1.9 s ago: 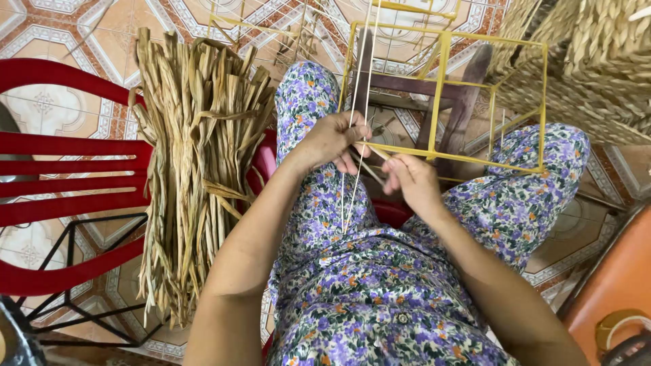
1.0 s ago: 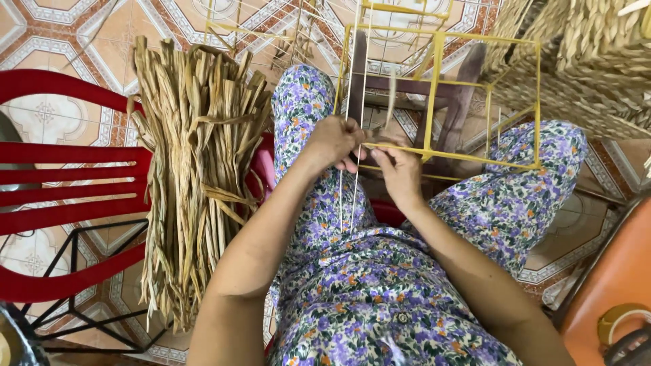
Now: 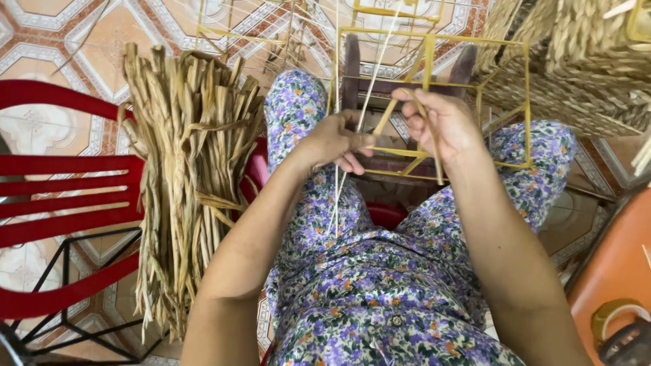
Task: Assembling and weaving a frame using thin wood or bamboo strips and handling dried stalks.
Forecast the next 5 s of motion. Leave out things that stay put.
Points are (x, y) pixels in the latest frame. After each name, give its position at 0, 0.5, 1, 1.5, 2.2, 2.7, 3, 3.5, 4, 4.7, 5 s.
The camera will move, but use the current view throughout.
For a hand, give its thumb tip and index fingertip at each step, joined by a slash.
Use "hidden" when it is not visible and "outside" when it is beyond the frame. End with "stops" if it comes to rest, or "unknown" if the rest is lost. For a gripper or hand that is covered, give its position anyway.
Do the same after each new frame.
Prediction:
flat tan binding strip: (405, 97) (389, 97) (389, 96) (383, 88) (376, 87) (369, 94) (370, 96) (369, 126) (392, 165) (378, 164) (378, 159)
thin white bamboo stick: (338, 91) (334, 77) (334, 79) (329, 88) (326, 85) (329, 89) (329, 88) (330, 88) stops
thin white bamboo stick: (370, 91) (369, 83) (370, 84) (362, 87) (366, 83) (363, 88) (363, 87) (364, 88) (374, 83) (370, 86) (376, 80)
thin white bamboo stick: hidden hidden outside (613, 84) (432, 69) (380, 87) (379, 87) (380, 88) (378, 85) (377, 86) (380, 82)
left hand: (371, 140)/(364, 128) (366, 145)/(366, 150) (366, 145)/(366, 150) (366, 132)/(366, 132) (364, 129)/(365, 130) (362, 128)/(363, 128) (362, 129)/(360, 132) (362, 134)/(368, 132) (369, 130)/(372, 134) (369, 136)/(366, 139) (369, 136)/(369, 140)
right hand: (420, 91)/(401, 94) outside outside unknown

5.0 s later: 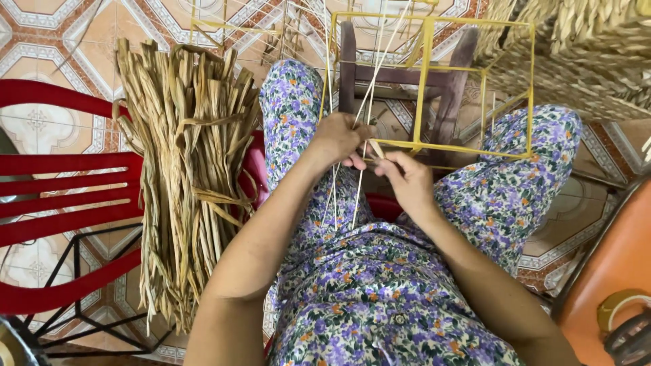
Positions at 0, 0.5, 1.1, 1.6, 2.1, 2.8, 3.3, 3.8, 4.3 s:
flat tan binding strip: (378, 153) (404, 121) (380, 151) (383, 169) (385, 157) (403, 166) (420, 192) (437, 153) (387, 87)
thin white bamboo stick: (374, 71) (372, 68) (378, 68) (366, 80) (367, 83) (360, 82) (360, 84) (362, 80) (364, 75)
thin white bamboo stick: (378, 73) (378, 65) (384, 65) (377, 82) (452, 75) (385, 82) (377, 84) (371, 74) (374, 70)
left hand: (368, 130)/(369, 134) (381, 140)/(373, 126) (374, 134)/(369, 143) (372, 132)/(371, 116) (377, 131)/(377, 133) (372, 126)/(371, 128) (376, 133)/(369, 130) (372, 142)/(367, 128) (376, 129)/(377, 131)
right hand: (383, 164)/(380, 158) (431, 132)/(406, 122) (378, 161)/(380, 149) (394, 191)/(402, 182) (386, 170)/(405, 134) (410, 181)/(406, 174) (437, 206)/(431, 205) (448, 163)/(440, 159) (464, 31)/(448, 33)

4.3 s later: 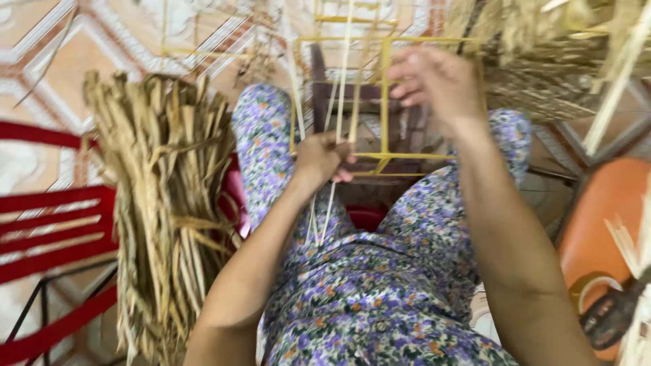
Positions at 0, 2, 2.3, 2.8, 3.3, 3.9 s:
flat tan binding strip: (355, 107) (353, 112) (347, 112) (342, 106) (349, 156) (372, 169)
thin white bamboo stick: (333, 97) (321, 103) (317, 103) (319, 102) (324, 100) (330, 101)
thin white bamboo stick: hidden (487, 67) (379, 86) (356, 96) stops
right hand: (418, 54)/(404, 57) (541, 43)/(531, 51) (389, 87)/(384, 86) (353, 122)/(355, 121) (350, 180)/(357, 145) (386, 179)/(383, 181)

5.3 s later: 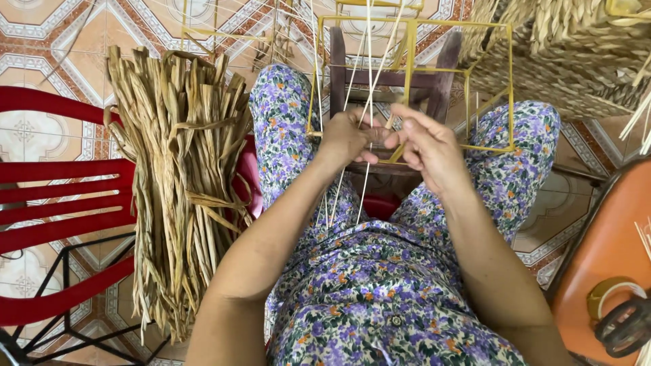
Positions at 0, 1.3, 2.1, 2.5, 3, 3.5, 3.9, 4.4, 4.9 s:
flat tan binding strip: (393, 120) (398, 121) (383, 102) (381, 104) (381, 103) (385, 94) (381, 90) (377, 90) (382, 138)
thin white bamboo stick: (317, 79) (328, 77) (315, 64) (313, 66) (315, 65) (315, 78) stops
thin white bamboo stick: (370, 77) (383, 78) (363, 82) (360, 84) (361, 82) (355, 84) (350, 82) (352, 83) (356, 82)
thin white bamboo stick: (378, 73) (362, 82) (375, 59) (373, 61) (375, 59) (378, 71) (378, 70) (376, 73) (375, 74)
thin white bamboo stick: hidden hidden hidden outside outside (561, 43) (422, 53) (396, 71) (397, 71)
right hand: (411, 126)/(396, 117) (411, 108)/(398, 111) outside outside outside unknown

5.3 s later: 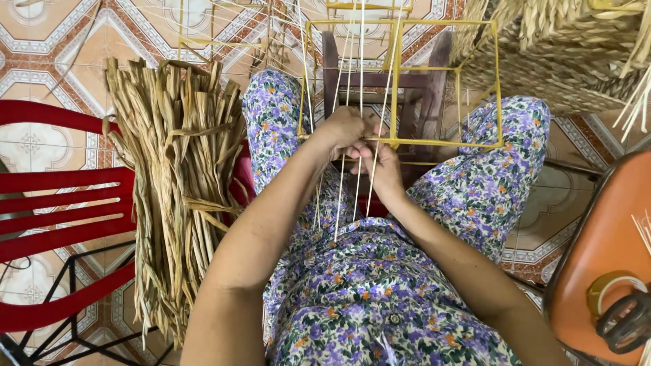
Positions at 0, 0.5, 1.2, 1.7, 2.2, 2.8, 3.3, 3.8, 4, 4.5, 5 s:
flat tan binding strip: (368, 147) (403, 140) (387, 150) (402, 164) (413, 135) (390, 146) (388, 152) (417, 137) (429, 119) (414, 116) (411, 133)
thin white bamboo stick: (349, 83) (361, 78) (357, 81) (354, 79) (359, 80) stops
thin white bamboo stick: (362, 77) (377, 72) (390, 75) (386, 73) (378, 74) (378, 74) (379, 75) stops
thin white bamboo stick: (390, 75) (385, 72) (413, 65) (394, 69) (417, 66) (427, 85) (397, 76) (402, 73) (404, 74) (411, 70) (410, 71)
left hand: (372, 128)/(377, 131) (381, 128)/(384, 129) (386, 131)/(380, 137) (380, 131)/(382, 130) (388, 144)/(388, 120) (387, 140)/(382, 135) (385, 139)/(383, 142) (386, 132)/(391, 124) (396, 134)/(394, 128) (393, 139)/(393, 132) (387, 145)/(397, 130)
right hand: (362, 147)/(356, 144) (416, 140)/(409, 150) (394, 167)/(395, 152) (399, 156)/(397, 157) (436, 131)/(407, 127) (415, 153)/(406, 151) (389, 163)/(391, 153) (434, 147)/(416, 144) (440, 144)/(417, 135) (404, 144)/(419, 116) (411, 141)/(420, 125)

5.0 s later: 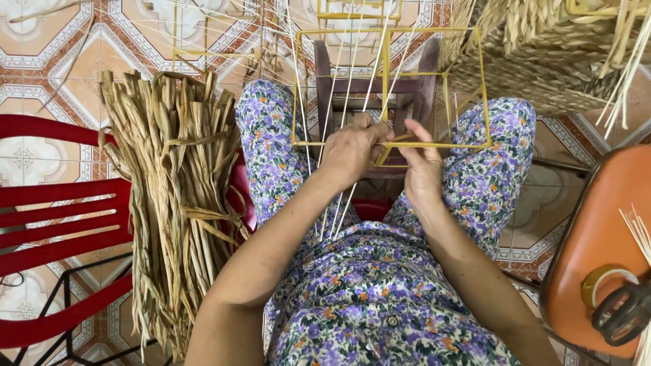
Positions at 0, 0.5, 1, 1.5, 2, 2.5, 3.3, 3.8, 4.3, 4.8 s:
flat tan binding strip: (401, 137) (391, 155) (406, 127) (400, 140) (398, 147) (396, 135) stops
thin white bamboo stick: (298, 85) (300, 83) (298, 82) (297, 85) (299, 86) (296, 86) (297, 73) (297, 47) (296, 45) (295, 51)
thin white bamboo stick: (333, 85) (334, 83) (333, 82) (333, 85) (332, 86) (330, 87) (333, 83) (355, 79) stops
thin white bamboo stick: (349, 87) (350, 85) (349, 84) (349, 88) (350, 88) (346, 89) (349, 87) (376, 83) (375, 77) (372, 79)
thin white bamboo stick: (371, 81) (372, 79) (371, 78) (374, 81) (373, 83) (371, 84) (374, 77) (387, 66) (387, 57) (383, 58)
thin white bamboo stick: (397, 77) (397, 77) (393, 76) (383, 96) (378, 98) (374, 99) (377, 99) (375, 113) stops
left hand: (378, 150)/(387, 135) (383, 148)/(388, 137) (390, 137)/(389, 132) (390, 136)/(387, 135) (383, 151)/(394, 137) (393, 136)/(385, 136) (398, 142)/(397, 137) stops
right hand: (402, 145)/(410, 128) (391, 167)/(395, 170) (418, 126)/(398, 140) (396, 150)/(397, 138) (407, 146)/(399, 156) (407, 156)/(407, 140) (458, 105)/(448, 111) outside outside outside

